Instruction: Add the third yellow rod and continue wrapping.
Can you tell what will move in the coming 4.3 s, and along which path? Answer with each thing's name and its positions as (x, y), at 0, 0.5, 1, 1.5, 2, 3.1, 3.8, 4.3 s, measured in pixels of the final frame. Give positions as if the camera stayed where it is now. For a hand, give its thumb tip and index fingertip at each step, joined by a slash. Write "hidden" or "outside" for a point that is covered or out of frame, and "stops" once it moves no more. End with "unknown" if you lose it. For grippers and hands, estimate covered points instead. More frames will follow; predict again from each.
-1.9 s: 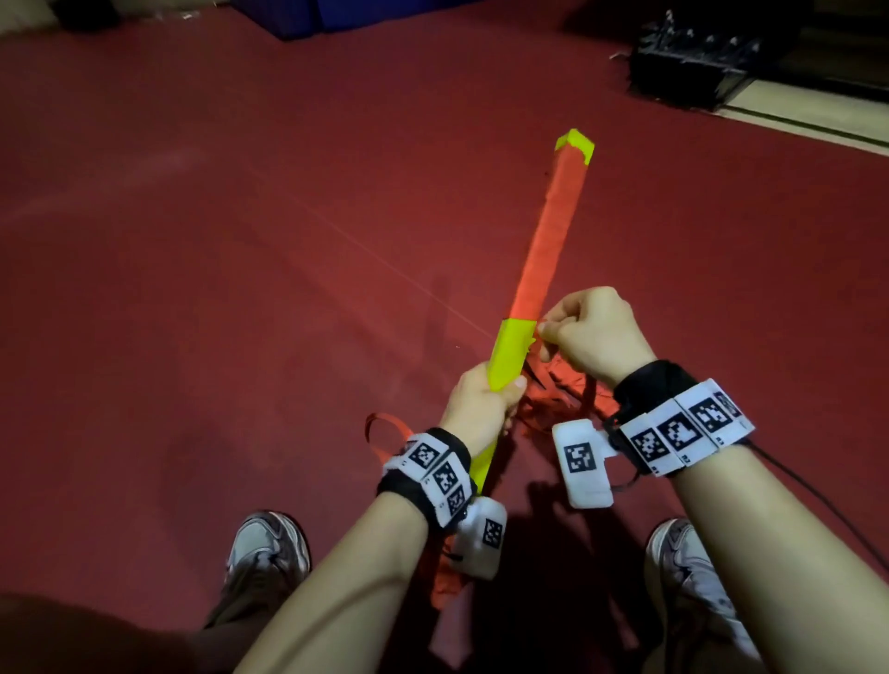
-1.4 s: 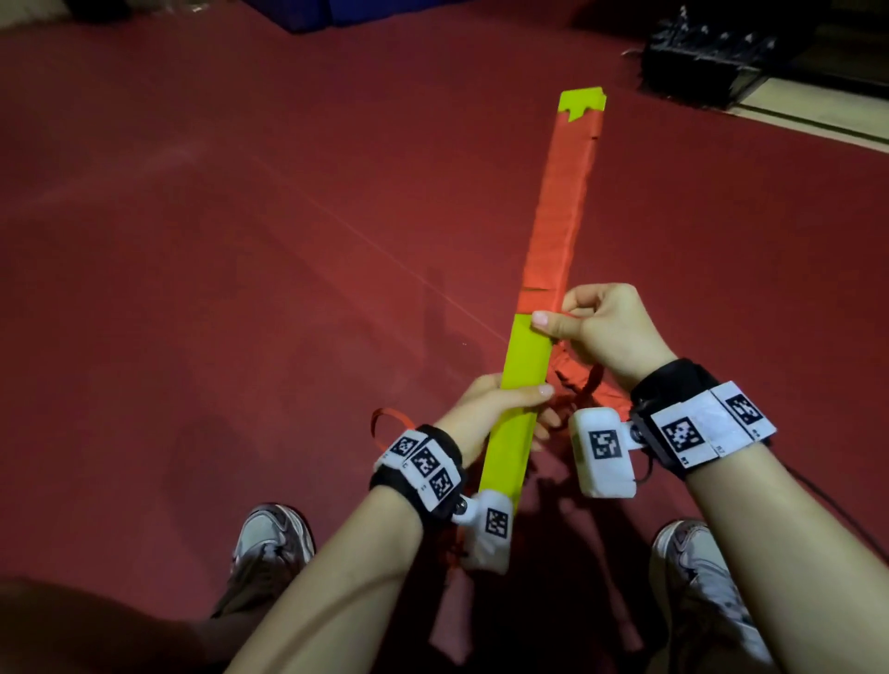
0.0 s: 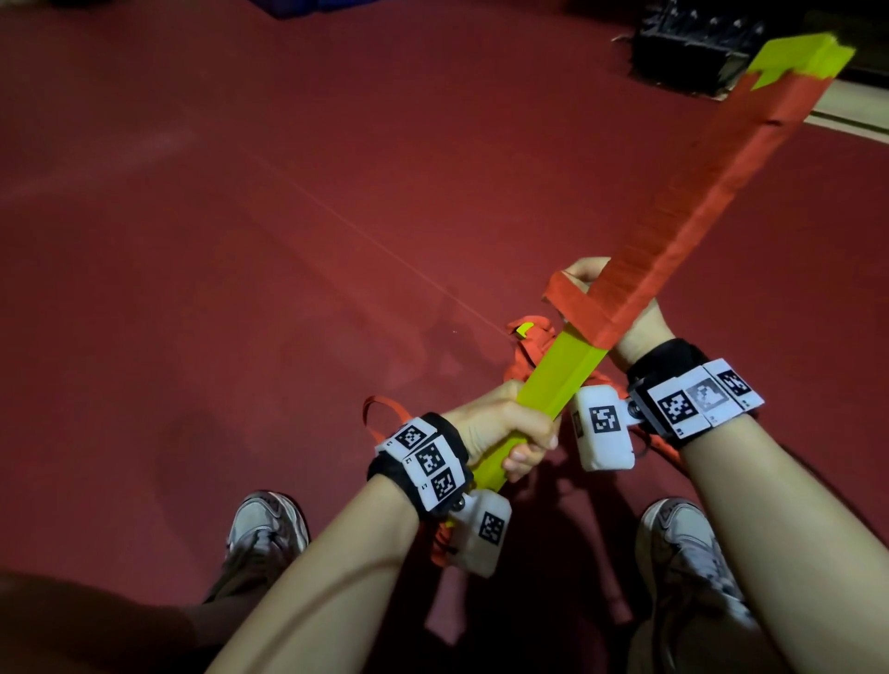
bundle of yellow rods partly wrapped in orange: (625, 289) (576, 284) (520, 299) (514, 282) (523, 272) (466, 284) (531, 291) (518, 285)
long orange strap: hidden (594, 360) (545, 360) (534, 373) (554, 351) (614, 261) (538, 368) (538, 365)
left hand: (549, 447)/(536, 439) (528, 427)/(521, 424) (523, 402)/(508, 406) (512, 356)/(501, 376) (537, 343)/(505, 303) (475, 346)/(460, 313) (509, 367)/(522, 324) (499, 363)/(511, 320)

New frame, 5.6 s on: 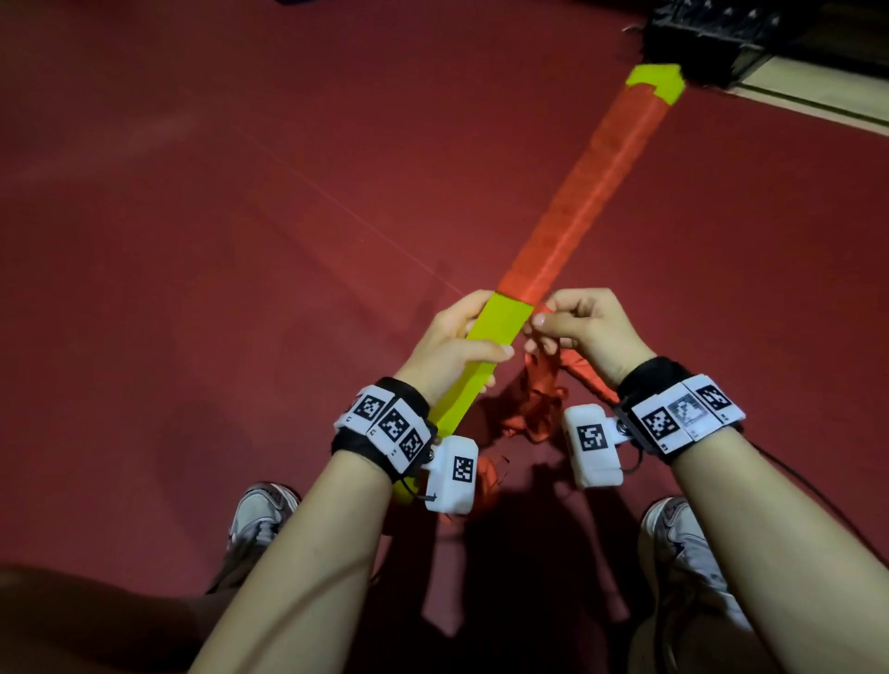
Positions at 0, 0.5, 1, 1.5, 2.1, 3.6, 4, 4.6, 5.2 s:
bundle of yellow rods partly wrapped in orange: (528, 281) (499, 273) (534, 286) (522, 279) (532, 280) (398, 283) (397, 285) (389, 288) (509, 269)
long orange strap: (542, 364) (538, 381) (545, 383) (536, 373) (542, 366) (499, 350) (550, 267) (603, 274) (517, 350)
left hand: (512, 354)/(512, 314) (496, 337)/(479, 321) (538, 357)/(524, 328) (518, 341)/(506, 349) (521, 324)/(524, 320) (406, 307)/(395, 304) (405, 308)/(394, 308) (400, 310)/(390, 310) (500, 324)/(494, 309)
right hand: (528, 325)/(532, 333) (494, 302)/(527, 336) (520, 293)/(542, 331) (522, 301)/(538, 330) (520, 302)/(541, 328) (532, 381)/(551, 386) (615, 263)/(618, 222) (705, 235)/(759, 96) (509, 351)/(498, 342)

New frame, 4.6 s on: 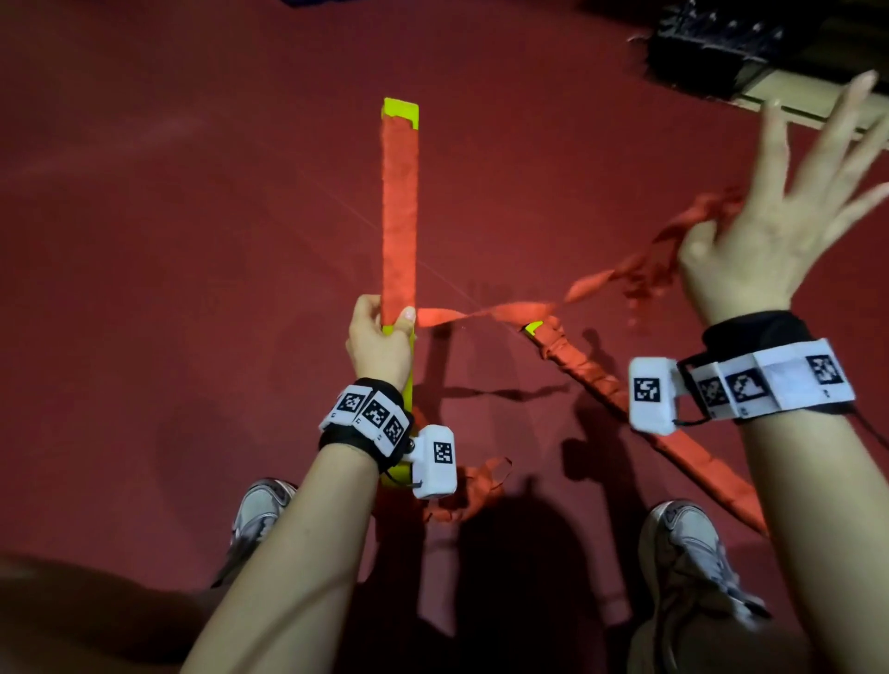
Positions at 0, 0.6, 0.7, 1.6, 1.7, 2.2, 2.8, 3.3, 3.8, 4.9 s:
bundle of yellow rods partly wrapped in orange: (399, 288) (519, 271) (521, 267) (536, 279) (546, 269) (549, 279) (530, 288) (503, 292) (533, 287) (657, 292)
long orange strap: (611, 278) (525, 351) (522, 344) (553, 348) (557, 342) (558, 339) (560, 361) (527, 349) (549, 355) (561, 312)
left hand: (409, 310)/(399, 309) (509, 324)/(504, 310) (503, 322)/(498, 308) (540, 378)/(520, 349) (542, 406)/(534, 395) (541, 379)/(520, 358) (539, 374)/(534, 372) (530, 366)/(495, 373) (519, 371)/(517, 332) (566, 416)/(578, 371)
right hand: (713, 241)/(768, 108) (517, 351)/(506, 342) (526, 343)/(521, 344) (514, 298)/(542, 332) (531, 287)/(551, 318) (538, 295)/(566, 326) (512, 326)/(533, 342) (520, 336)/(530, 348) (527, 317)/(540, 329) (539, 311)/(539, 314)

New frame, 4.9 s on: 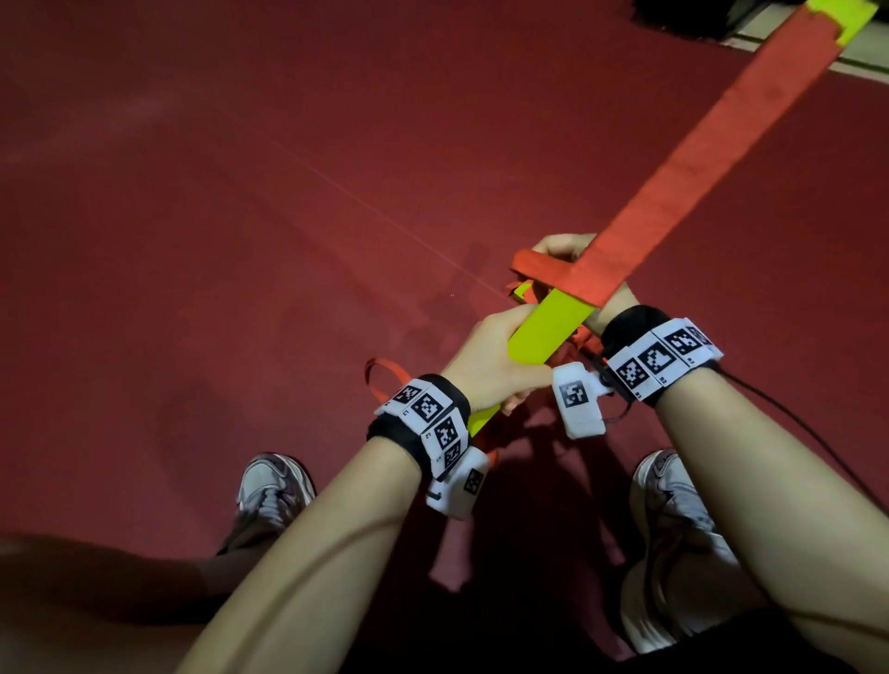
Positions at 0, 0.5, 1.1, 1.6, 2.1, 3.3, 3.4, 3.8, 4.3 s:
bundle of yellow rods partly wrapped in orange: (632, 239) (534, 221) (517, 212) (530, 222) (519, 224) (480, 214) (499, 216) (495, 216) (526, 225)
long orange strap: (539, 267) (552, 311) (549, 335) (547, 301) (539, 294) (499, 289) (506, 282) (515, 296) (556, 346)
left hand: (547, 370)/(558, 325) (503, 344)/(509, 307) (492, 314)/(480, 267) (526, 323)/(523, 324) (487, 273)/(506, 282) (474, 273)/(474, 273) (485, 277)/(489, 280) (491, 303)/(482, 284) (507, 326)/(502, 279)
right hand: (518, 267)/(517, 270) (540, 283)/(546, 289) (479, 252)/(521, 266) (526, 253)/(553, 263) (514, 270)/(531, 278) (558, 270)/(531, 263) (521, 276)/(497, 267) (500, 283)/(508, 295) (481, 266)/(521, 303)

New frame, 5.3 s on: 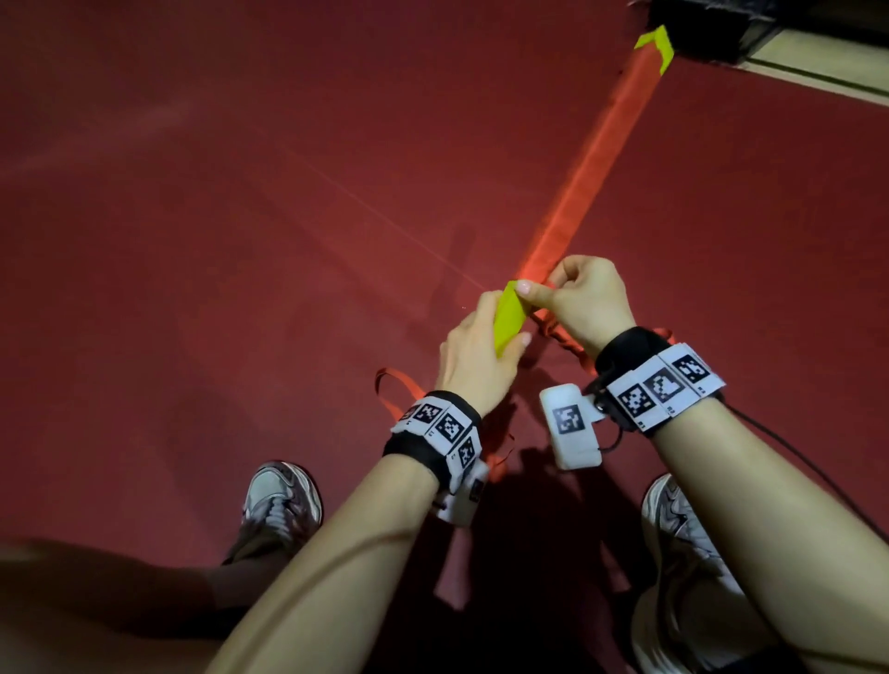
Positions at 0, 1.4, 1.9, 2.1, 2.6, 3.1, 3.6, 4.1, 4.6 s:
bundle of yellow rods partly wrapped in orange: (553, 243) (527, 244) (496, 221) (511, 218) (530, 220) (557, 236) (524, 232) (490, 201) (499, 196)
long orange strap: (549, 324) (549, 323) (548, 297) (524, 316) (541, 284) (546, 322) (545, 298) (547, 277) (565, 237)
left hand: (525, 333)/(507, 304) (518, 318)/(520, 297) (497, 304)/(491, 296) (510, 301)/(505, 294) (508, 305)/(506, 303) (526, 331)/(508, 274) (530, 333)/(508, 336) (493, 305)/(481, 299) (481, 303)/(475, 252)
right hand: (516, 287)/(547, 298) (524, 297)/(540, 305) (570, 328)/(579, 312) (533, 302)/(513, 263) (538, 273)/(550, 287) (514, 266)/(551, 295) (530, 286)/(545, 304) (579, 292)/(606, 300) (607, 248)/(624, 266)

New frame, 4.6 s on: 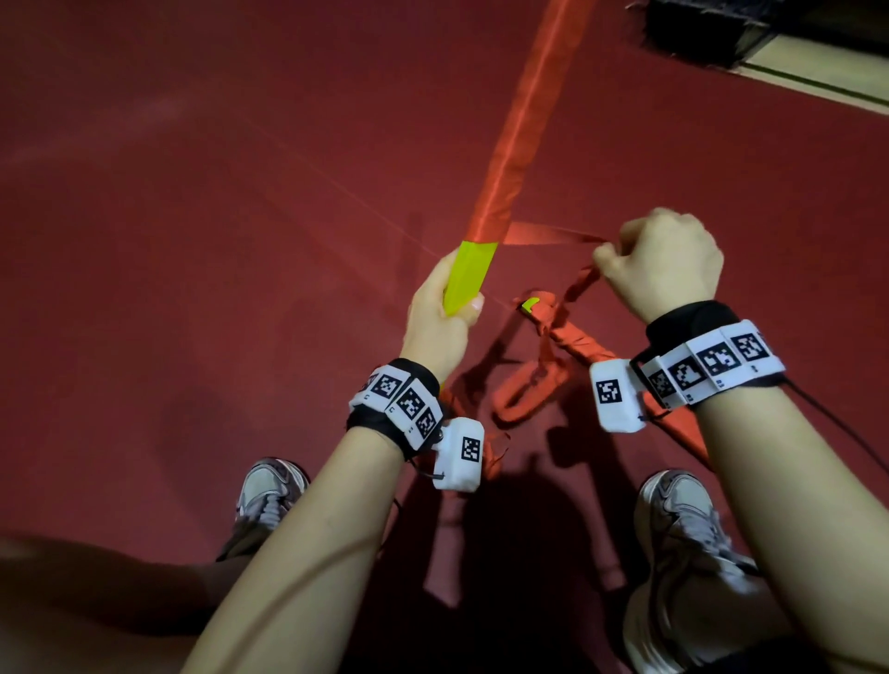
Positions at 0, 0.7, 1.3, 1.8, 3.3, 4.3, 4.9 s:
bundle of yellow rods partly wrapped in orange: (497, 195) (484, 189) (556, 195) (529, 202) (560, 214) (537, 208) (540, 210)
long orange strap: (563, 236) (516, 294) (574, 297) (548, 267) (556, 341) (547, 295) (569, 330)
left hand: (479, 301)/(473, 250) (474, 297)/(460, 242) (518, 324)/(519, 263) (499, 313)/(503, 288) (516, 320)/(492, 308) (528, 319)/(519, 326) (497, 324)/(484, 298)
right hand: (604, 247)/(620, 265) (596, 308)/(620, 297) (551, 271)/(552, 271) (535, 267)/(550, 276) (519, 250)/(547, 277) (521, 260)/(540, 281) (533, 265)/(538, 275)

